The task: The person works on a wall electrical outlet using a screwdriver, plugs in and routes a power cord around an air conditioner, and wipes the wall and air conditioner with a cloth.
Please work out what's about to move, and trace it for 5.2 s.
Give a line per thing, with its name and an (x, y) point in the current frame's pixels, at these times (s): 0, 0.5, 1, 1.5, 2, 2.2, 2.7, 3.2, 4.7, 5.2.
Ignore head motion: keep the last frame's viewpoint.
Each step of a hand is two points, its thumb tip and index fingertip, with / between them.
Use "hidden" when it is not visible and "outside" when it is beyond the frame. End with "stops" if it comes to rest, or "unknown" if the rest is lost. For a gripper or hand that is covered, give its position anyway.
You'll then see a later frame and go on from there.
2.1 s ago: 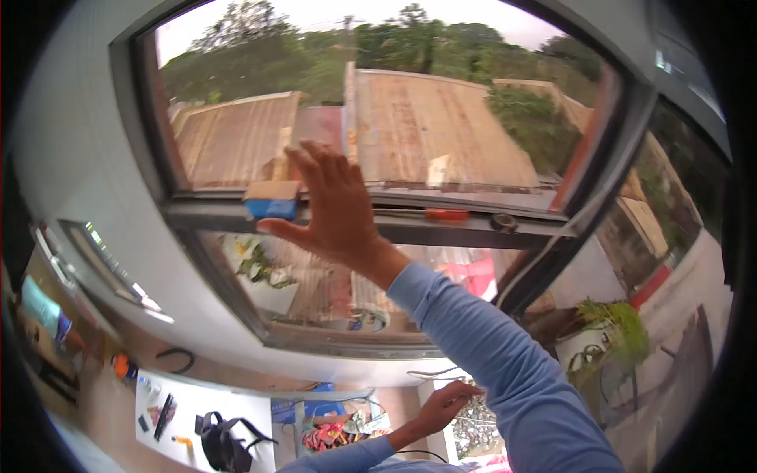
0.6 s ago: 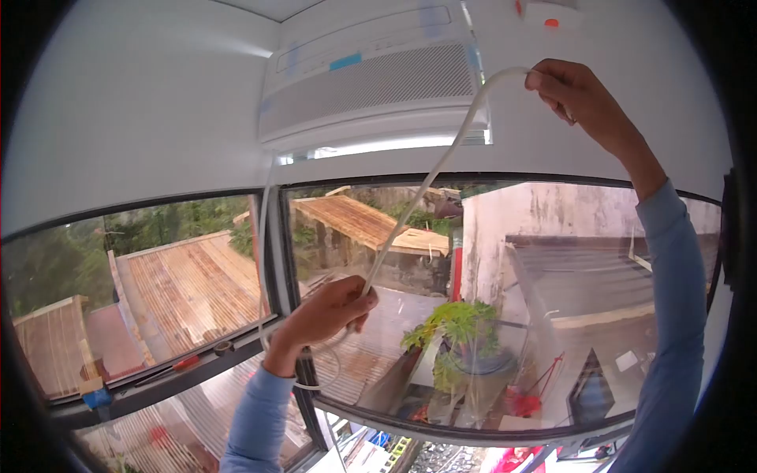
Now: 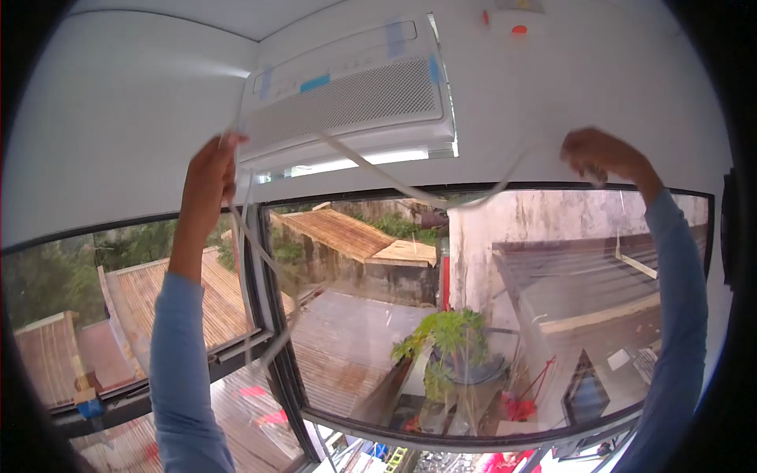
white power cord with plug: (378, 173) (455, 29) (441, 67) (368, 50) (362, 120) (356, 117) (338, 33) (363, 36) (387, 23) (387, 21)
left hand: (230, 136)/(246, 146) (369, 25)/(354, 47) (418, 62)/(379, 68) (331, 119)/(322, 129) (285, 235)/(293, 243) (225, 224)/(239, 232) (181, 112)/(186, 115) (212, 88)/(209, 93) (241, 88)/(239, 90) (250, 87)/(247, 85)
right hand: (568, 154)/(568, 160) (467, 395)/(461, 399) (495, 58)/(459, 90) (476, 15)/(475, 25) outside outside outside (505, 5)/outside (483, 38)/(473, 29) (482, 39)/(470, 30)

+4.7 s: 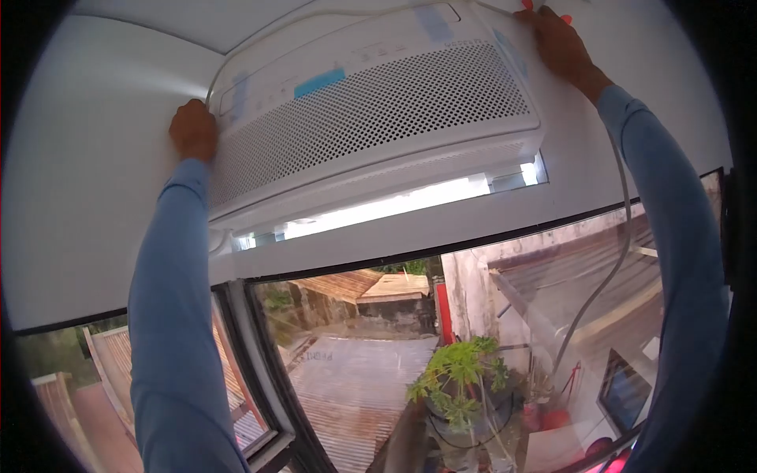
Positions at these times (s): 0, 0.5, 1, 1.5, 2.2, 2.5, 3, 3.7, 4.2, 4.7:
white power cord with plug: (408, 7) (406, 8) (403, 5) (380, 11) (408, 4) (411, 4) (431, 1) (433, 2) outside outside
left hand: (203, 110)/(200, 115) (215, 110)/(211, 108) (219, 74)/(211, 81) (202, 86)/(203, 97) (197, 94)/(204, 104) (208, 77)/(211, 89) (235, 73)/(222, 80) (297, 45)/(292, 42) (384, 12)/(383, 5) (376, 2)/(365, 2)
right hand: (539, 27)/(522, 16) (541, 27)/(521, 16) (541, 27)/(521, 15) (540, 27)/(520, 16) (537, 24)/(518, 11) (541, 25)/(520, 12) (541, 29)/(518, 13) (544, 30)/(528, 9) (547, 25)/(537, 9) (558, 29)/(554, 24)

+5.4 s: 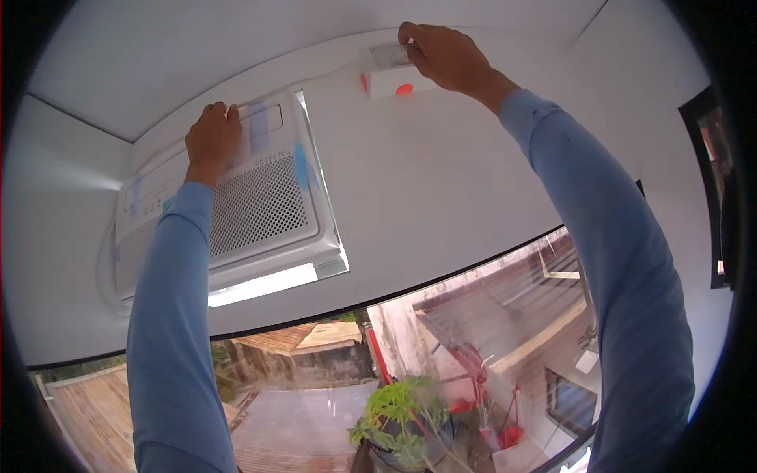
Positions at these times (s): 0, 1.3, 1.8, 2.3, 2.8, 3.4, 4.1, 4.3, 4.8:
white power cord with plug: (290, 89) (299, 91) (332, 91) (350, 92) (346, 88) (331, 98) (506, 82) (516, 64) (513, 56)
left hand: (232, 105)/(222, 111) (254, 113)/(245, 107) (259, 117)/(255, 107) (255, 115)/(245, 105) (248, 117)/(241, 107) (367, 85)/(344, 64) (372, 79)/(335, 78) (374, 80)/(343, 74) (389, 75)/(352, 72)
right hand: (411, 49)/(411, 44) (447, 75)/(439, 67) (508, 189)/(515, 166) (528, 301)/(523, 287) (521, 318)/(520, 305) (570, 281)/(562, 277) (604, 242)/(595, 239) (601, 215)/(593, 210) (577, 175)/(570, 165)

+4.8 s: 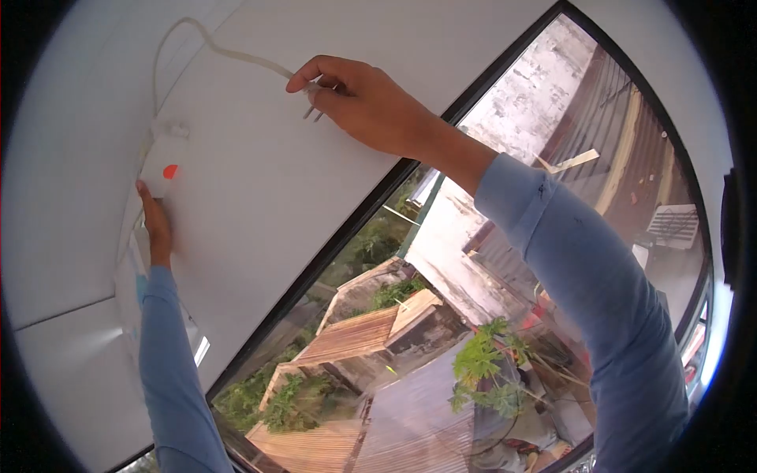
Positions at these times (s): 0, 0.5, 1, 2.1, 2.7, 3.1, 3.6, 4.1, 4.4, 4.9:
white power cord with plug: (155, 77) (145, 74) (142, 85) (131, 83) (114, 114) (140, 153) (147, 155) (139, 158) (138, 148) (127, 155)
right hand: (317, 94)/(298, 91) (315, 104)/(308, 97) (309, 103)/(304, 93) (315, 100)/(309, 90) (316, 97)/(299, 81) (316, 101)/(293, 93) (247, 109)/(249, 90) (185, 120)/(188, 102) (179, 125)/(179, 107) (179, 123)/(176, 114)

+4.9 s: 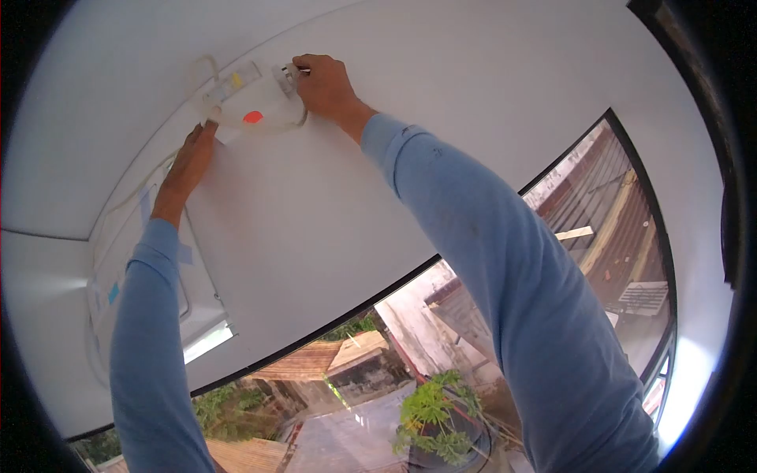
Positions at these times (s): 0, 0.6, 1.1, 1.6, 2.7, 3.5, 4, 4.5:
white power cord with plug: (189, 83) (183, 86) (215, 98) (207, 85) (223, 209) stops
left hand: (215, 114)/(207, 121) (213, 115)/(207, 118) (219, 123)/(204, 112) (198, 120)/(161, 121) (159, 260)/(115, 227) outside unknown
right hand: (300, 76)/(295, 65) (288, 68)/(292, 68) (295, 55)/(298, 55) (291, 47)/(302, 53) (335, 79)/(357, 84) outside/(448, 467) unknown

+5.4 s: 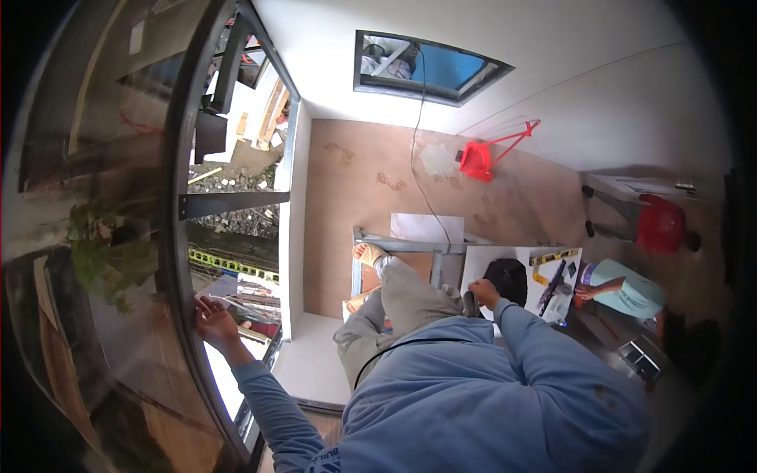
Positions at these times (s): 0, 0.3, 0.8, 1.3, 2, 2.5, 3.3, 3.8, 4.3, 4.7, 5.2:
multicolored round cloth rag: hidden hidden hidden hidden hidden hidden (599, 266) (599, 266) (599, 266) (599, 256) (554, 275)
left hand: (195, 309)/(192, 299) (194, 311)/(192, 303) (191, 304)/(193, 296) (193, 296)/(197, 287) (349, 232)/(348, 234) (437, 180)/(434, 180) (375, 156)/(373, 157) (456, 145)/(453, 144) (473, 155)/(469, 156) (560, 202)/(556, 205) (534, 259)/(521, 267)
right hand: (467, 285)/(467, 290) (453, 290)/(452, 295) (454, 325)/(452, 330) (454, 351)/(450, 353) (478, 300)/(470, 303) (520, 331)/(511, 331) (405, 256)/(399, 254) (559, 268)/(555, 258) (567, 271)/(560, 269) (568, 261)/(567, 265) (572, 284)/(572, 280)

